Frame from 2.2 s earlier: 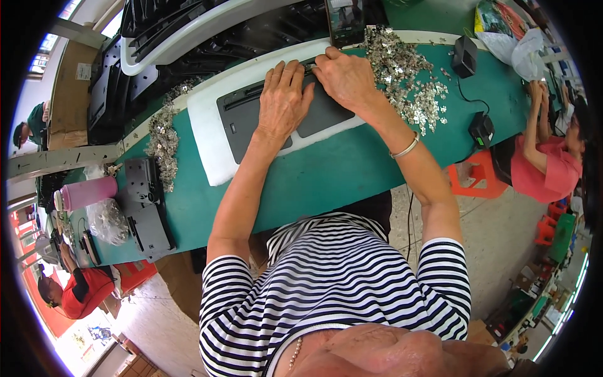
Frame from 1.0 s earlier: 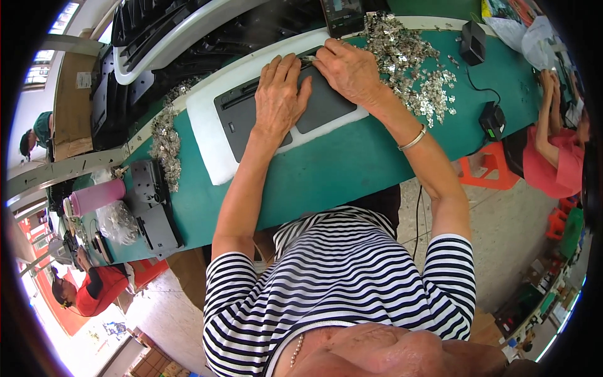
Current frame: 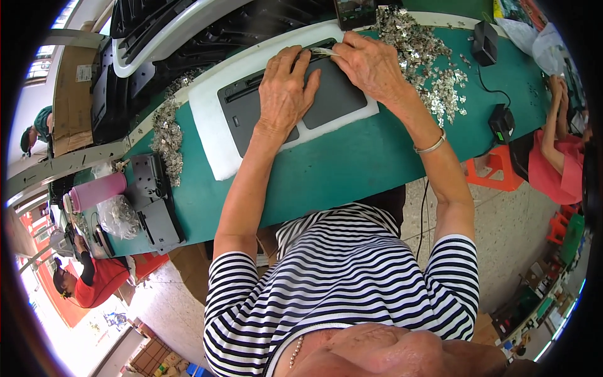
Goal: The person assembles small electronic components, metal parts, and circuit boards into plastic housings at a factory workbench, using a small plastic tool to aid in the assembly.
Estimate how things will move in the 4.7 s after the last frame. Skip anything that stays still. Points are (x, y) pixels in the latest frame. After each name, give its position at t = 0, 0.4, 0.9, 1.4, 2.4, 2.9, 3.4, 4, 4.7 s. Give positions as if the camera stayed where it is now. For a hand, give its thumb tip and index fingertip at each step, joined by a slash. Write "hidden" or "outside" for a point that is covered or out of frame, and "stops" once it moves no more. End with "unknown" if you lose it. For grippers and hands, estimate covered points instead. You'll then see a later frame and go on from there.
small white-wrapped hand tool: (330, 53) (328, 50) (323, 50) (318, 51) (338, 43) (324, 51) (315, 51) (333, 37) (354, 23)
right hand: (336, 56)/(339, 50) (332, 54)/(341, 49) (329, 50)/(338, 51) (327, 54)/(333, 54) (338, 47)/(348, 44) (328, 54)/(335, 49) (330, 59)/(334, 56) (320, 64)/(329, 64) (366, 23)/(366, 18)

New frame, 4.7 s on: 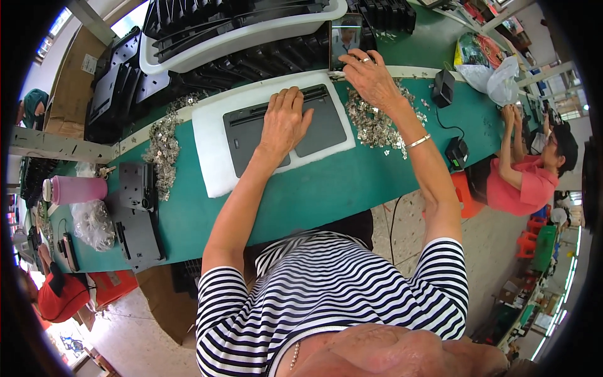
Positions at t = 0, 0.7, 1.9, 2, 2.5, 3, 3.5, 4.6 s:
small white-wrapped hand tool: (340, 74) (338, 90) (318, 94) (318, 94) (316, 94) (333, 92) (350, 90) (348, 128)
left hand: (309, 112)/(300, 94) (310, 110)/(299, 91) (308, 111)/(299, 90) (308, 111)/(299, 90) (308, 111)/(301, 92) (308, 112)/(300, 93) (311, 111)/(296, 88) (248, 119)/(247, 106)
right hand: (350, 74)/(350, 71) (344, 96)/(346, 93) (321, 97)/(333, 97) (320, 98)/(332, 97) (320, 97)/(330, 97) (319, 107)/(325, 104) (354, 95)/(362, 104) (346, 135)/(353, 129)

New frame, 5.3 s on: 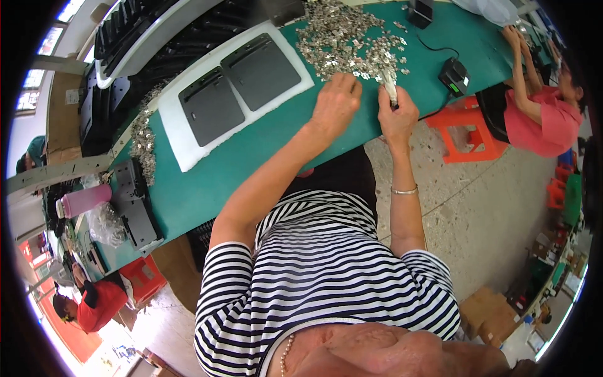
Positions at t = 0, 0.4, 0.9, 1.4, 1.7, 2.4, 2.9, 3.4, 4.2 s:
small white-wrapped hand tool: (390, 87) (390, 87) (388, 89) (383, 89) (369, 91) (311, 119) (287, 136) (278, 45) (268, 55)
small silver metal clip: hidden hidden hidden (322, 148) (315, 139) (294, 117) (262, 93) (235, 74) (220, 67)
left hand: (353, 95)/(356, 84) (356, 132)/(354, 106) (328, 164)/(333, 154) (321, 173)/(324, 166) (311, 154)/(309, 153) (291, 121)/(295, 118) (275, 110)/(288, 120) (228, 71)/(236, 78) (221, 67)/(215, 74)
right hand: (381, 88)/(386, 90) (382, 88)/(385, 88) (381, 87)/(385, 89) (379, 91)/(383, 91) (354, 94)/(356, 95) (301, 120)/(303, 114) (298, 122)/(290, 113) (276, 52)/(283, 49) (270, 59)/(281, 57)

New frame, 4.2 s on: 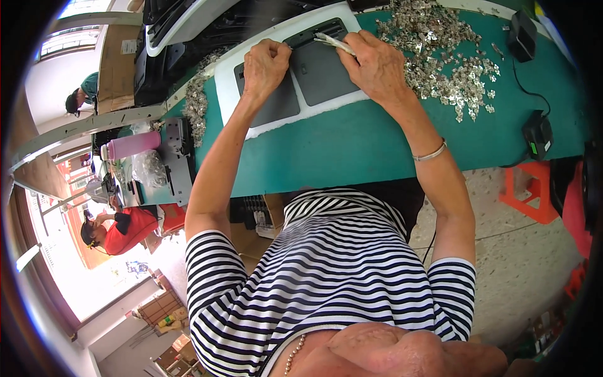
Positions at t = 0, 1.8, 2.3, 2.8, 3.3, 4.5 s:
small white-wrapped hand tool: (338, 44) (346, 43) (344, 47) (351, 48) (325, 47) (309, 46)
dark gray slotted plastic panel: (268, 94) (270, 86) (253, 89) (241, 95) stops
left hand: (286, 46)/(279, 50) (292, 75)/(274, 46) (276, 80)/(259, 49) (291, 53)/(281, 41) (295, 46)/(292, 42) (298, 47)/(294, 42)
right hand: (340, 49)/(353, 49) (346, 48)/(357, 46) (349, 52)/(358, 48) (353, 50)/(357, 45) (331, 53)/(337, 50) (328, 49)/(332, 49)

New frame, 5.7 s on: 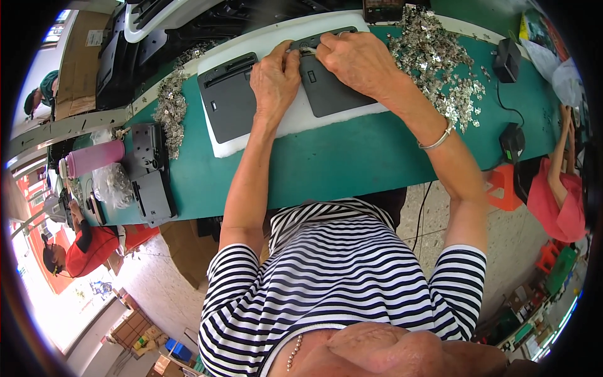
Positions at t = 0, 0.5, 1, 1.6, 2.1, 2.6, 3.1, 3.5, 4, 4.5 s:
small white-wrapped hand tool: (314, 51) (315, 49) (316, 46) (336, 49) (329, 55) (325, 54) (329, 53) (329, 55) (329, 56) (321, 56)
left hand: (295, 52)/(290, 45) (301, 51)/(298, 43) (320, 62)/(296, 39) (327, 63)/(305, 39) (328, 71)/(301, 43) (330, 76)/(306, 54) (329, 76)/(303, 48) (330, 75)/(302, 48) (331, 75)/(303, 48) (329, 77)/(307, 59)
right hand: (330, 56)/(335, 55) (326, 54)/(333, 56) (330, 60)/(333, 57) (343, 56)/(358, 58) (338, 62)/(353, 63) (335, 60)/(347, 60) (339, 61)/(349, 61) (335, 60)/(348, 61) (335, 60)/(346, 59) (337, 63)/(342, 65)

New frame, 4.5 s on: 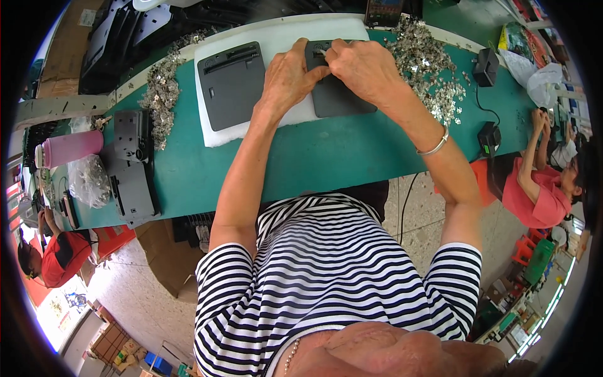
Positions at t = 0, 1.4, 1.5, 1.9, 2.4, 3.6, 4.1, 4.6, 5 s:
small white-wrapped hand tool: (323, 52) (390, 95) (394, 96) (407, 76) (394, 45) (329, 47) (329, 44) stops
dark gray slotted plastic panel: (339, 79) (342, 83) (343, 81) (363, 77) (360, 91) (324, 71) (321, 69) stops
left hand: (328, 72)/(305, 55) (321, 58)/(305, 39) (314, 56)/(301, 39) (322, 55)/(309, 45) (312, 69)/(299, 57) (323, 69)/(304, 58) (324, 70)/(305, 58) (324, 74)/(306, 68) (327, 74)/(308, 65)
right hand: (337, 60)/(342, 62) (384, 100)/(387, 102) (385, 100)/(388, 100) (397, 81)/(394, 92) (385, 49)/(385, 56) (337, 52)/(348, 59) stops

